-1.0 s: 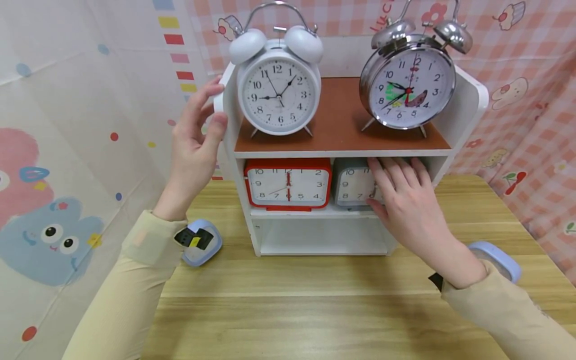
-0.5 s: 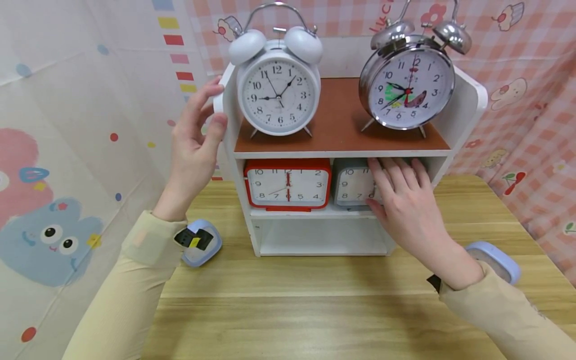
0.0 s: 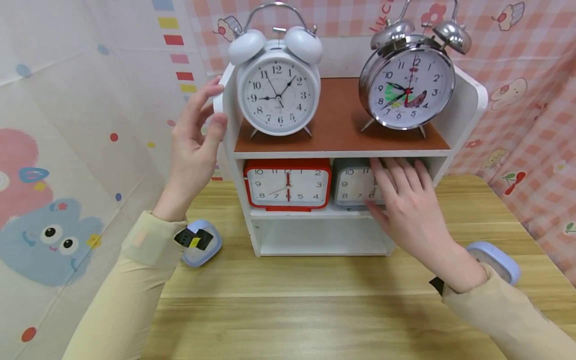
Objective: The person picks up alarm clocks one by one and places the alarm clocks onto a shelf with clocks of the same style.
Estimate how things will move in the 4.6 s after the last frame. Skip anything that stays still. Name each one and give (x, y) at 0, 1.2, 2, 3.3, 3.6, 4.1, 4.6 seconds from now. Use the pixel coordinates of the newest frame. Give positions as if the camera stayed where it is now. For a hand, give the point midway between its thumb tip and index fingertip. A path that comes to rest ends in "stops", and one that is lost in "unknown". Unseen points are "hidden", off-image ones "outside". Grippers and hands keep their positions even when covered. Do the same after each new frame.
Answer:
right hand: (364, 181) (403, 210) (447, 210) (467, 236) (471, 242) (473, 247) (473, 248)

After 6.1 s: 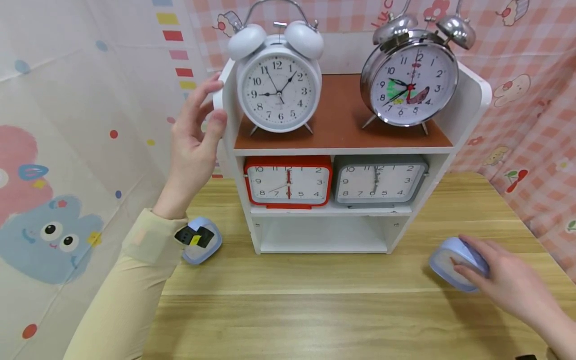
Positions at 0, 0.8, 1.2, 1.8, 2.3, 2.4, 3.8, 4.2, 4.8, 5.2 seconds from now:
small light blue square alarm clock: (459, 264) (436, 268) (416, 271) (382, 271) (356, 270) (352, 269) (307, 255) (302, 250) (294, 240) (291, 237)
right hand: (449, 251) (425, 258) (405, 262) (367, 261) (345, 263) (342, 262) (298, 250) (294, 247) (287, 239) (284, 237)

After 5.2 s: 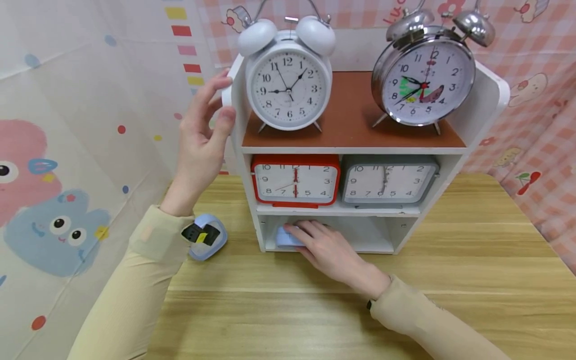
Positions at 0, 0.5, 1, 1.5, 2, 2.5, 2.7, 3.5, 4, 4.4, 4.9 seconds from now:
left hand: (235, 99) (236, 99) (236, 99) (235, 99) (235, 100) (235, 100) (235, 99) (235, 99) (234, 98) (212, 107) (195, 149)
right hand: (289, 235) (287, 232) (290, 228) (294, 225) (294, 223) (292, 223) (292, 224) (291, 226) (287, 237) (290, 248) (297, 257)

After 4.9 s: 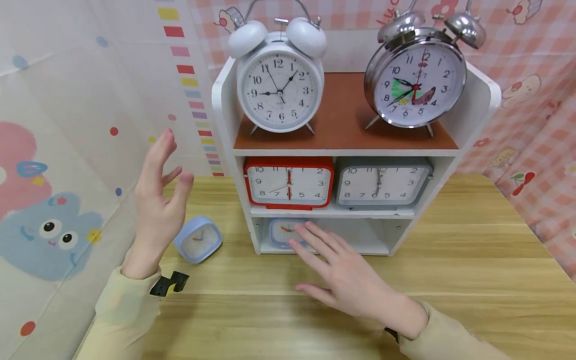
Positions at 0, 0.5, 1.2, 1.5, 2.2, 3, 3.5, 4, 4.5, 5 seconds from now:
small light blue square alarm clock: (199, 240) (199, 240) (199, 240) (199, 240) (199, 240) (199, 240) (199, 240) (199, 240) (201, 242) (209, 247)
left hand: (187, 151) (186, 172) (195, 193) (203, 203) (202, 217) (199, 225) (197, 228) (198, 228) (202, 230) (209, 236)
right hand: (290, 259) (313, 243) (411, 171) (458, 135) (466, 114) (464, 114) stops

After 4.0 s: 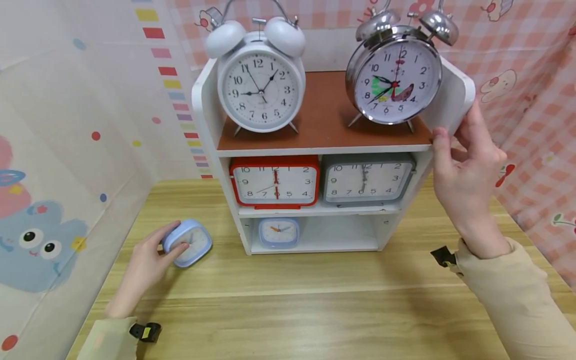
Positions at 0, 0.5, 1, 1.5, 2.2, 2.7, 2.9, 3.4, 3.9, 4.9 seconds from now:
small light blue square alarm clock: (188, 243) (190, 245) (198, 250) (209, 260) (226, 267) (246, 269) (256, 268) (285, 265) (308, 262) (337, 258)
left hand: (186, 231) (191, 233) (198, 239) (209, 249) (229, 256) (248, 258) (257, 259) (286, 256) (307, 254) (335, 250)

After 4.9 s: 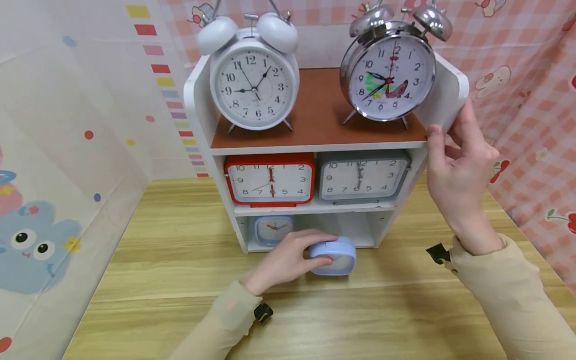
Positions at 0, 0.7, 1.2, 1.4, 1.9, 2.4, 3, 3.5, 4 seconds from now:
small light blue square alarm clock: (333, 256) (343, 245) (345, 238) (345, 236) (346, 232) stops
left hand: (331, 248) (342, 237) (344, 229) (345, 226) (345, 221) stops

